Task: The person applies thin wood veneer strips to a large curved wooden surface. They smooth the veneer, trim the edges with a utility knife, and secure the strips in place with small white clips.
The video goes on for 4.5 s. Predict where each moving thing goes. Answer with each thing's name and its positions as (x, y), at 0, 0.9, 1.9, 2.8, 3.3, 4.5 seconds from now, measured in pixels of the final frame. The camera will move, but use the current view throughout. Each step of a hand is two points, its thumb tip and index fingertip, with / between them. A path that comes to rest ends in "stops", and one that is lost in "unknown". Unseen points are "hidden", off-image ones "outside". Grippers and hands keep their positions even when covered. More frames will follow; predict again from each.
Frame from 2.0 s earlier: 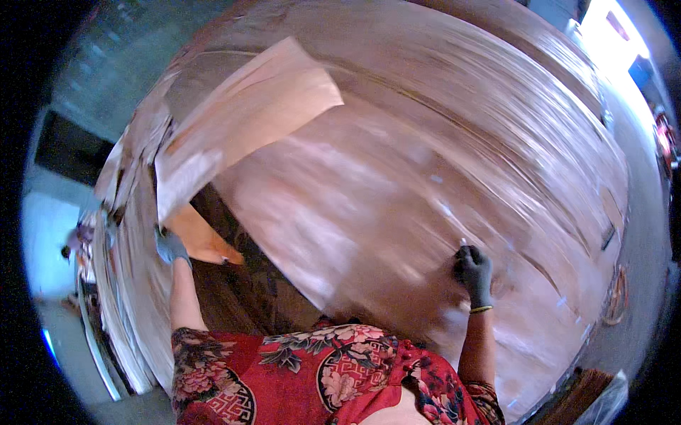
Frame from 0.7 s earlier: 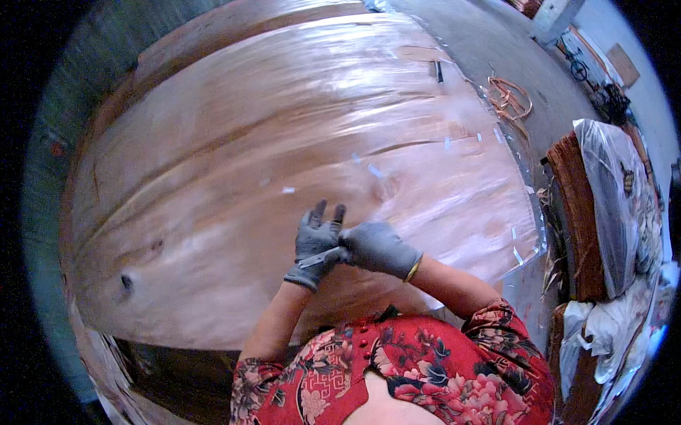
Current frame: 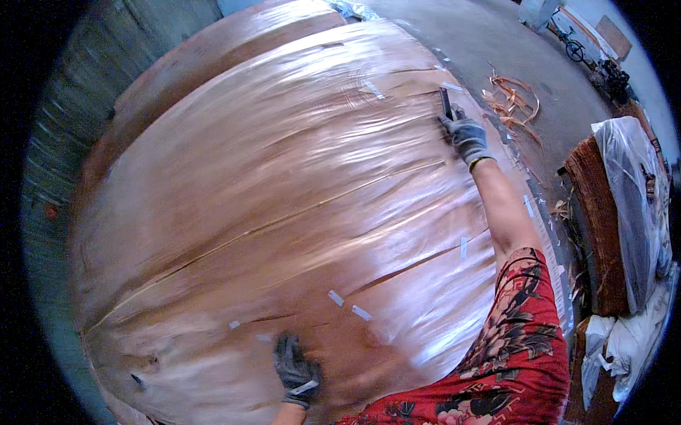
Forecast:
black utility knife: (445, 103) (374, 248) stops
long white tape strip: hidden hidden hidden hidden (535, 197) (530, 211)
short perforated white tape strip: (304, 387) (282, 358) (469, 323) (504, 350) hidden hidden
left hand: (315, 360)/(293, 338) (296, 336)/(280, 318) (484, 299)/(485, 283) (496, 324)/(497, 303) (542, 228)/(539, 225) (545, 214)/(537, 213)
right hand: (450, 124)/(444, 112) (373, 353)/(375, 345) (526, 390)/(526, 385) (541, 227)/(537, 220) (550, 204)/(546, 208) (545, 175)/(536, 160)

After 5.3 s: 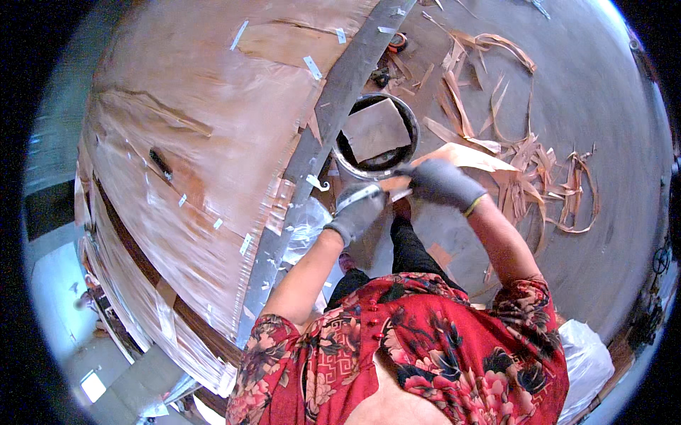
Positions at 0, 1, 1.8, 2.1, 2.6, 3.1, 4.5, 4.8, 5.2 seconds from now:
black utility knife: (161, 164) (161, 164) (161, 164) (154, 163) (163, 245) (186, 319) (97, 184) (93, 166) (97, 189)
long white tape strip: (381, 188) (309, 300) hidden hidden hidden (274, 363) (199, 116) (201, 110) (204, 101)
short perforated white tape strip: hidden hidden hidden hidden (367, 401) (236, 366) hidden hidden hidden
left hand: (381, 198)/(374, 197) (321, 321)/(322, 324) (344, 383)/(345, 384) (357, 403)/(359, 400) (368, 396)/(372, 394) (236, 361)/(238, 360) (141, 281)/(142, 278) (164, 304)/(165, 304) (155, 275)/(157, 277)
right hand: (415, 185)/(403, 174) (383, 149)/(379, 126) (192, 151)/(185, 150) (172, 151)/(165, 153) (196, 147)/(186, 147) (196, 308)/(193, 305) (102, 179)/(103, 170) (97, 162)/(100, 158) (101, 189)/(103, 186)

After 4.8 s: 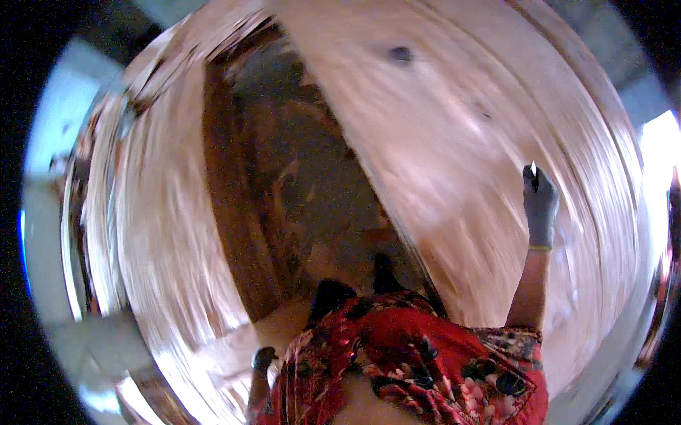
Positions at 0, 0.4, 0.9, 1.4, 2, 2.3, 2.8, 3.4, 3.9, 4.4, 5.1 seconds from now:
black utility knife: (534, 176) (377, 135) (299, 95) (261, 97) hidden hidden hidden (270, 36) (359, 29) (398, 79) hidden
long white tape strip: (560, 239) (583, 237) stops
veneer strip with forked end: hidden hidden hidden hidden hidden hidden (277, 67) (279, 25) outside (341, 6) (389, 32)
short perforated white tape strip: hidden hidden (231, 236) (193, 184) (190, 171) (198, 163) (204, 153) (216, 79) outside (285, 13) outside
left hand: (277, 353)/(275, 352) (293, 314)/(294, 318) (242, 225)/(243, 226) (205, 171)/(186, 177) (208, 163)/(196, 174) (211, 159)/(210, 164) (219, 147)/(199, 145) (261, 39)/(266, 38) outside (310, 7)/(320, 3) (331, 2)/outside
right hand: (528, 171)/(531, 173) (375, 143)/(376, 139) (298, 105)/(300, 107) (262, 104)/(267, 105) (284, 132)/(288, 133) (287, 130)/(291, 130) (278, 84)/(283, 83) (269, 43)/(276, 38) (359, 35)/(364, 36) (397, 84)/(405, 81) (475, 125)/(479, 118)

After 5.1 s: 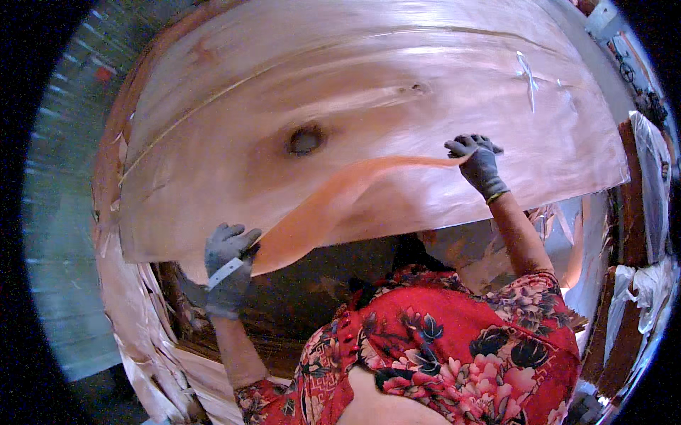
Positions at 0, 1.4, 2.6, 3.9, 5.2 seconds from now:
black utility knife: hidden (503, 164) (431, 87) (403, 103) (447, 75)
veneer strip with forked end: (330, 197) (363, 143) (354, 131) (334, 132) (345, 134)
short perforated white tape strip: (225, 273) (272, 129) (349, 115) (384, 136) (390, 124)
left hand: (253, 251)/(255, 233) (287, 130)/(281, 106) (356, 102)/(348, 72) (391, 117)/(378, 97) (410, 106)/(365, 89)
right hand: (454, 155)/(450, 147) (495, 173)/(509, 159) (436, 94)/(440, 89) (414, 107)/(416, 105) (452, 74)/(449, 73)

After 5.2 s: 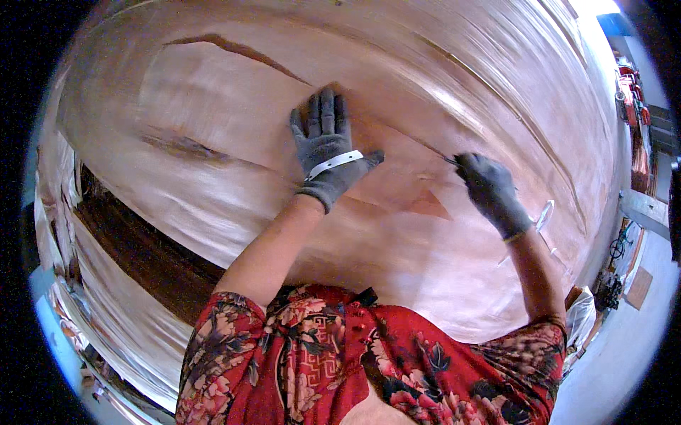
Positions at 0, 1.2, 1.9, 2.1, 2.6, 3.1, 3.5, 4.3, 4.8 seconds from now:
black utility knife: (455, 161) (438, 183) (429, 124) (433, 126) (432, 122) (431, 130) (477, 174) (471, 216) (471, 216)
veneer strip with forked end: (282, 127) hidden (276, 108) (266, 105) (259, 124) (172, 117) stops
short perforated white tape strip: (334, 163) hidden (334, 152) (306, 124) (299, 94) (331, 186) (349, 184) (365, 185) (370, 186)
right hand: (462, 168)/(460, 162) (445, 192)/(449, 188) (410, 148)/(442, 131) (414, 145)/(447, 129) (419, 144)/(448, 126) (415, 144)/(445, 128) (466, 184)/(479, 173) (369, 225)/(378, 205) (371, 204)/(382, 193)

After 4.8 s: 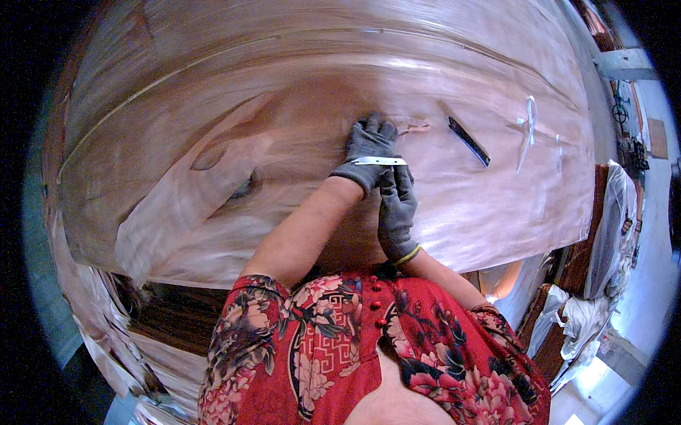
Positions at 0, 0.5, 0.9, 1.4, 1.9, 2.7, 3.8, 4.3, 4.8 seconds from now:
short perforated white tape strip: (379, 161) (412, 142) (438, 126) (423, 133) (398, 119) hidden hidden hidden (400, 124)
left hand: (389, 149)/(392, 130) (385, 153)/(391, 134) (391, 145)/(391, 137) (390, 135)/(388, 133) (390, 139)/(391, 135) (388, 141)/(402, 131) (321, 165)/(300, 129) (348, 150)/(344, 114) (338, 160)/(334, 121)
right hand: (387, 173)/(391, 160) (423, 156)/(413, 153) (436, 136)/(431, 133) (426, 140)/(418, 147) (400, 119)/(397, 136) (402, 140)/(402, 156) (376, 132)/(373, 133) (363, 131)/(376, 135) (422, 157)/(433, 160)

